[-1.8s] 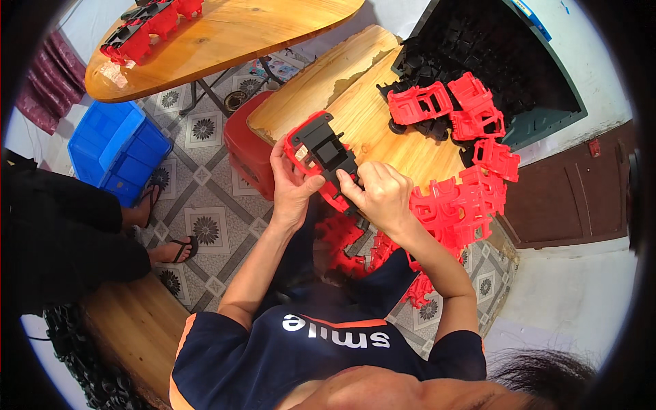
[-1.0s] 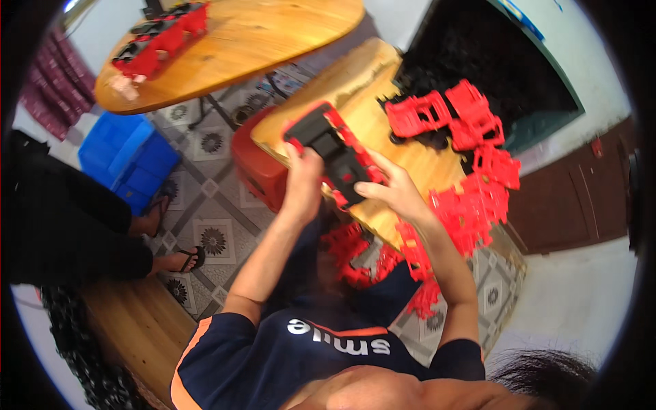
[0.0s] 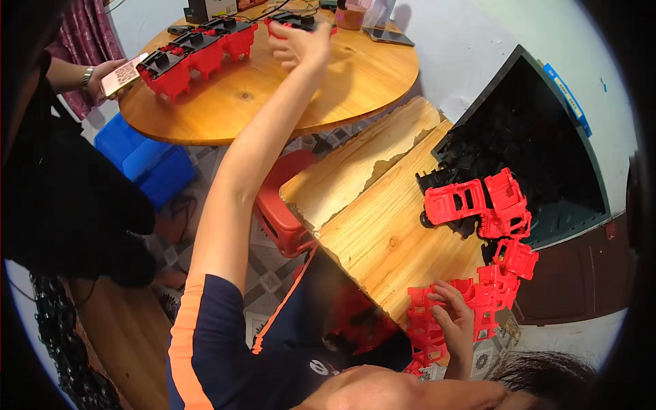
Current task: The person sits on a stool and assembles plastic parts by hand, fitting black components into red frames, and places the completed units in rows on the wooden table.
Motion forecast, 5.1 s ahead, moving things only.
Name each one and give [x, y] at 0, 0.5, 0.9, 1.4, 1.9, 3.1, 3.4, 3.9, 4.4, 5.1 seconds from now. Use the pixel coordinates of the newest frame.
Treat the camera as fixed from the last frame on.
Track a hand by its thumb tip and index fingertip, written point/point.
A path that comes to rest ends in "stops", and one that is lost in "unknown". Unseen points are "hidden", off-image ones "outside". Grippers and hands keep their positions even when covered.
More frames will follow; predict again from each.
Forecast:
red plastic toy car body: [287, 29] [254, 20] [262, 24] [273, 30] stops
black plastic chassis: [294, 20] [260, 11] [262, 12] stops
red plastic toy car body: [455, 202] [455, 202] [455, 202] [442, 211] [402, 226] [388, 266] [385, 270] [388, 288] [391, 269] [393, 162]
black plastic chassis: hidden hidden hidden hidden [439, 187] [429, 292] [420, 300] [416, 305] [421, 289] [421, 178]
left hand: [321, 26]/[275, 32] [285, 22]/[283, 14] [320, 35]/[335, 8] [411, 183]/[407, 177] [370, 204]/[375, 207] [379, 225]/[387, 221] [381, 230]/[388, 224] [401, 259]/[396, 235] [397, 246]/[391, 207] [400, 140]/[360, 112]
right hand: [433, 309]/[437, 287] [428, 319]/[434, 297] [447, 298]/[455, 278] [438, 229]/[448, 225] [430, 182]/[431, 177] [422, 284]/[423, 271] [410, 296]/[411, 284] [421, 260]/[434, 240] [414, 289]/[422, 244] [404, 211]/[437, 155]

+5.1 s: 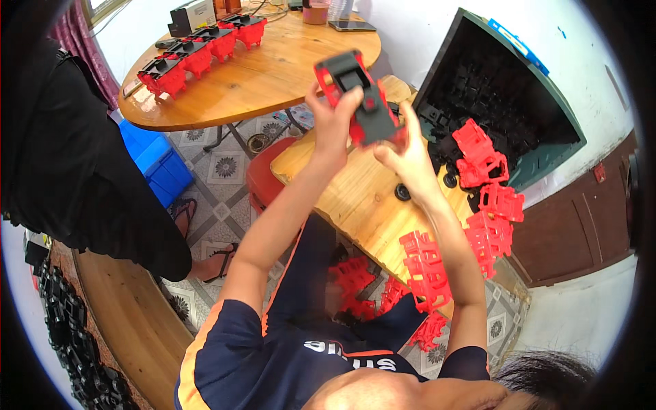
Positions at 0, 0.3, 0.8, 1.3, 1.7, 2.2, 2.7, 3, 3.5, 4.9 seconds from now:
red plastic toy car body: [348, 105] [324, 55] [280, 25] stops
black plastic chassis: [359, 96] [328, 41] [277, 14] stops
red plastic toy car body: [478, 149] [478, 149] [478, 149] [478, 149] [478, 149] [458, 143] [345, 296] [348, 237] [362, 218] [376, 173]
black plastic chassis: [417, 186] [417, 186] [417, 186] [417, 186] [419, 185] [429, 191] [429, 191] [419, 190] [387, 203] [363, 181]
left hand: [356, 94]/[325, 83] [319, 63]/[289, 57] [335, 247]/[333, 227] [325, 241]/[323, 230] [406, 184]/[404, 160] [410, 134]/[412, 140] [334, 267]/[378, 264] [325, 219]/[347, 207] [348, 205]/[350, 186] [380, 199]/[341, 156]
right hand: [368, 145]/[393, 104] [335, 64]/[355, 43] [281, 27]/[304, 12] [363, 87]/[365, 74] [424, 200]/[435, 180] [478, 182]/[485, 170] [417, 210]/[401, 196] [415, 181]/[407, 173] [395, 217]/[414, 216] [375, 219]/[386, 174]

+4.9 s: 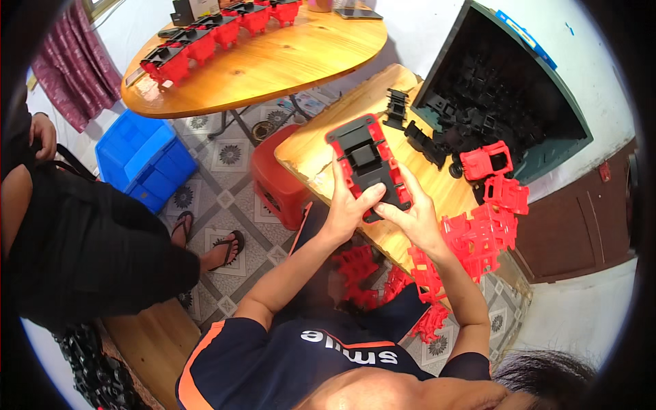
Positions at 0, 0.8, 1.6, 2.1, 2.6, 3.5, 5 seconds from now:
red plastic toy car body: [381, 159] [308, 24] stops
black plastic chassis: [368, 167] [311, 13] [316, 12] [316, 12] hidden hidden hidden
red plastic toy car body: [486, 161] [486, 161] [482, 159] [379, 209] [348, 190] [359, 200] [397, 178]
black plastic chassis: [425, 145] [425, 145] [425, 145] [425, 145] [423, 146] [374, 191] [378, 170]
left hand: [385, 185]/[345, 141] [292, 3]/[275, 15] [427, 148]/[420, 134] [365, 176]/[384, 167] [329, 176]/[333, 167] [349, 172]/[352, 157] [361, 125]/[378, 138]
right hand: [379, 206]/[391, 161] [451, 226]/[455, 205] [504, 153]/[507, 145] [412, 162]/[401, 145] [426, 144]/[425, 138] [381, 216]/[379, 200] [421, 182]/[396, 166]

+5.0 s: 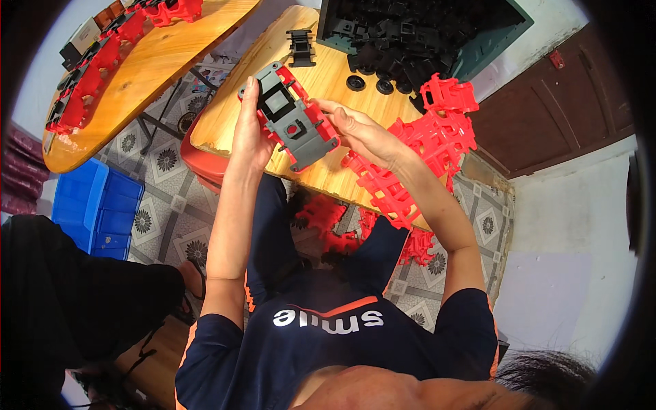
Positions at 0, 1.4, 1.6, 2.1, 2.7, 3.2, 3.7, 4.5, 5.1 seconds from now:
red plastic toy car body: [304, 116] [173, 20] hidden hidden hidden hidden hidden hidden hidden
black plastic chassis: [288, 115] [154, 11] hidden hidden hidden hidden hidden hidden hidden
red plastic toy car body: [369, 174] [369, 174] [369, 174] [375, 150] [317, 123] [255, 151] [251, 162] [254, 142] [260, 154]
black plastic chassis: [300, 48] [300, 48] [300, 48] [300, 48] [300, 48] [301, 48] [303, 70] [293, 78] [256, 135]
left hand: [250, 78]/[280, 82] [157, 26]/[155, 19] [167, 8]/[162, 15] [354, 158]/[357, 154] [278, 137]/[240, 106] [223, 156]/[231, 143] [212, 164]/[229, 150] [221, 145]/[220, 139] [226, 142]/[231, 124]
right hand: [335, 110]/[309, 103] [403, 142]/[398, 114] [428, 148]/[429, 126] [376, 194]/[382, 167] [336, 147]/[345, 126] [306, 55]/[298, 36] [316, 74]/[314, 67] [314, 71]/[314, 67] [282, 150]/[289, 133]

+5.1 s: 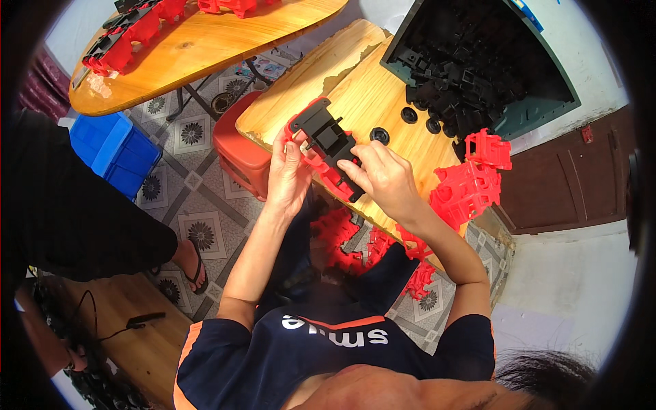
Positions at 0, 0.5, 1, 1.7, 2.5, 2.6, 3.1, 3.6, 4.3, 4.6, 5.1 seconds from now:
red plastic toy car body: [316, 162] [330, 171] [310, 93] [213, 14] [204, 17] stops
black plastic chassis: [331, 146] [345, 161] [309, 109] [249, 40] outside outside outside outside outside outside hidden
red plastic toy car body: hidden hidden hidden [426, 222] [401, 170] [391, 169] [383, 162] [314, 170] [292, 181] [308, 184] [299, 180]
black plastic chassis: hidden hidden hidden hidden hidden hidden hidden hidden [409, 72] [371, 96] [348, 140]
red plastic toy car body: hidden hidden hidden [464, 200] [451, 157] [444, 157] [428, 144] stops
red plastic toy car body: hidden hidden hidden [435, 240] [441, 199] [447, 203] [425, 195] stops
left hand: [287, 140]/[290, 122] [325, 137]/[314, 116] [291, 80]/[263, 60] outside/[191, 10] [376, 156]/[377, 154] [367, 155]/[367, 150] [338, 171]/[354, 162] [278, 161]/[277, 147] [252, 160]/[289, 155] [269, 164]/[296, 161] [260, 168]/[275, 158]
right hand: [344, 165]/[357, 152] [341, 138]/[344, 117] [352, 154]/[355, 101] [477, 167]/[476, 156] [409, 223]/[417, 212] [410, 213]/[422, 198] [396, 170]/[400, 153] [344, 190]/[352, 166] [412, 79]/[418, 71] [369, 77]/[375, 77] [351, 140]/[348, 126]

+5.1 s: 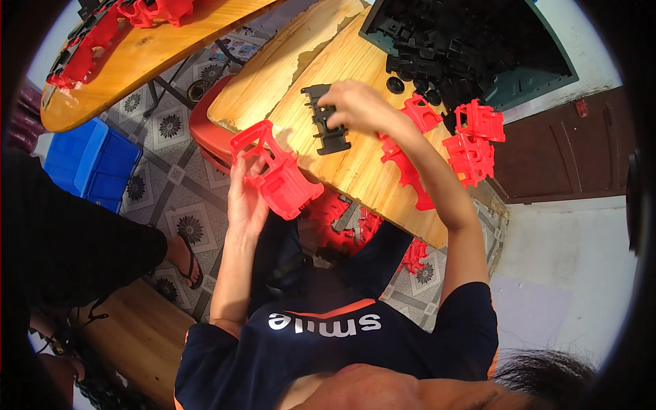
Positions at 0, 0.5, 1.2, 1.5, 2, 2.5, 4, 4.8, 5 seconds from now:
red plastic toy car body: [276, 169] [279, 170] [272, 170] [265, 157] [286, 166] [290, 174] outside hidden hidden
black plastic chassis: [327, 119] [314, 121] [337, 109] [321, 98] [305, 142] [302, 149] outside hidden hidden
left hand: [235, 160]/[250, 146] [241, 160]/[253, 148] [231, 160]/[244, 146] [227, 152]/[238, 136] [254, 147]/[258, 126] [257, 149]/[263, 122] [177, 11]/[120, 13] [190, 11]/[139, 8] [216, 37]/[178, 28]
right hand: [330, 119]/[325, 104] [312, 135]/[306, 117] [335, 102]/[324, 94] [341, 106]/[340, 94] [322, 171]/[335, 158] [315, 177]/[330, 165] outside outside [416, 87]/[413, 87]

